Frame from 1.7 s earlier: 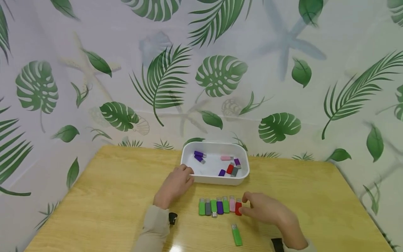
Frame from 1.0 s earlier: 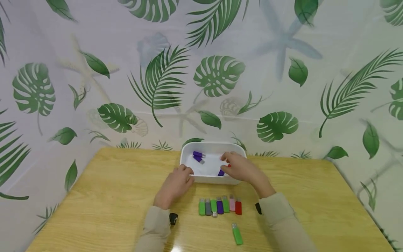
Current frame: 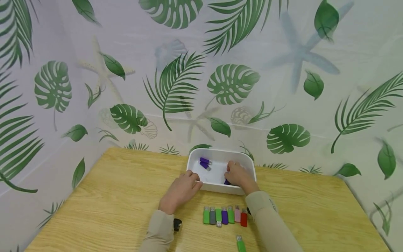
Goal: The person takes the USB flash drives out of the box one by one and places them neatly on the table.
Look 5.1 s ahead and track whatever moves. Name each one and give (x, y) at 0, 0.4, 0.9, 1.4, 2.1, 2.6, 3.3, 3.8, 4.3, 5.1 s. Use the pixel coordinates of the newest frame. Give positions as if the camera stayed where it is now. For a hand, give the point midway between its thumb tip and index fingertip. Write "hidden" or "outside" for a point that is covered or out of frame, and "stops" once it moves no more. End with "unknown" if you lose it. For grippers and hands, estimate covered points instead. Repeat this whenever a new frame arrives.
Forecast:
red USB flash drive: hidden hidden hidden hidden hidden (246, 180) (221, 221) hidden hidden hidden
right hand: (231, 169) (232, 169) (237, 166) (237, 167) (236, 168) (241, 174) (220, 218) (207, 240) (210, 236) (215, 237)

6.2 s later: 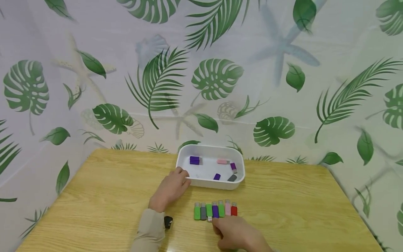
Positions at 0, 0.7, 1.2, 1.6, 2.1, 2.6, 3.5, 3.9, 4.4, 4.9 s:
left hand: (196, 175) (196, 175) (197, 175) (197, 175) (196, 175) (196, 175) (195, 172) (190, 162) (190, 163) (192, 165)
right hand: (223, 231) (227, 231) (226, 229) (230, 228) (230, 221) (232, 209) (233, 199) (232, 170) (224, 159) (223, 163)

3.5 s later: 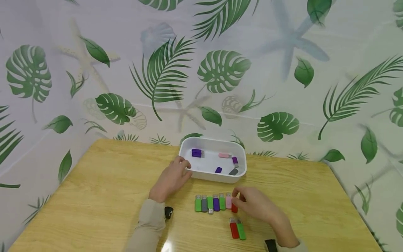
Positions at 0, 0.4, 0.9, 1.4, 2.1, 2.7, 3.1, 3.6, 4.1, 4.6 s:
left hand: (198, 166) (193, 155) (193, 156) (194, 159) stops
right hand: (235, 193) (235, 164) (226, 154) (225, 158) (228, 155) (226, 159) (227, 158) (230, 152) (232, 171) (219, 195)

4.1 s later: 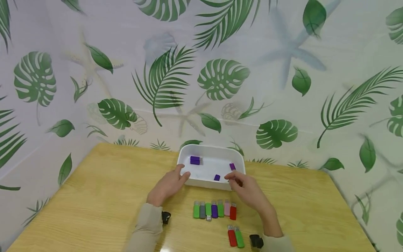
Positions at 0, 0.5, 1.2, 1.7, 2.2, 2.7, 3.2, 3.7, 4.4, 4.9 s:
right hand: (231, 177) (217, 201) (215, 223) (209, 231) (207, 233) (207, 234) (210, 234) (215, 232) (223, 227) (226, 225)

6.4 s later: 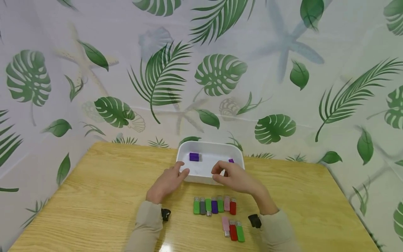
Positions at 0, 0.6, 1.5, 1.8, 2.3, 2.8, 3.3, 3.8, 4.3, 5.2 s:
purple USB flash drive: (216, 174) (216, 174) hidden hidden hidden hidden hidden (216, 166) (218, 176) (202, 241)
right hand: (218, 173) (212, 159) (216, 168) (220, 168) (220, 169) (220, 170) (221, 170) (217, 157) (222, 166) (200, 226)

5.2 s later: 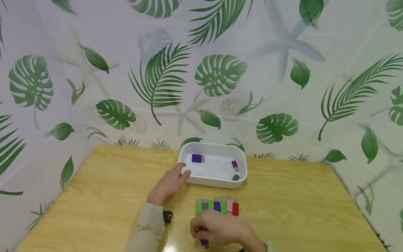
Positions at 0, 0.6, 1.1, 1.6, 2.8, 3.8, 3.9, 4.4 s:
purple USB flash drive: (204, 242) (192, 243) (190, 244) (194, 245) hidden hidden hidden hidden
right hand: (202, 227) (198, 239) (196, 240) (198, 237) (206, 240) (217, 234) stops

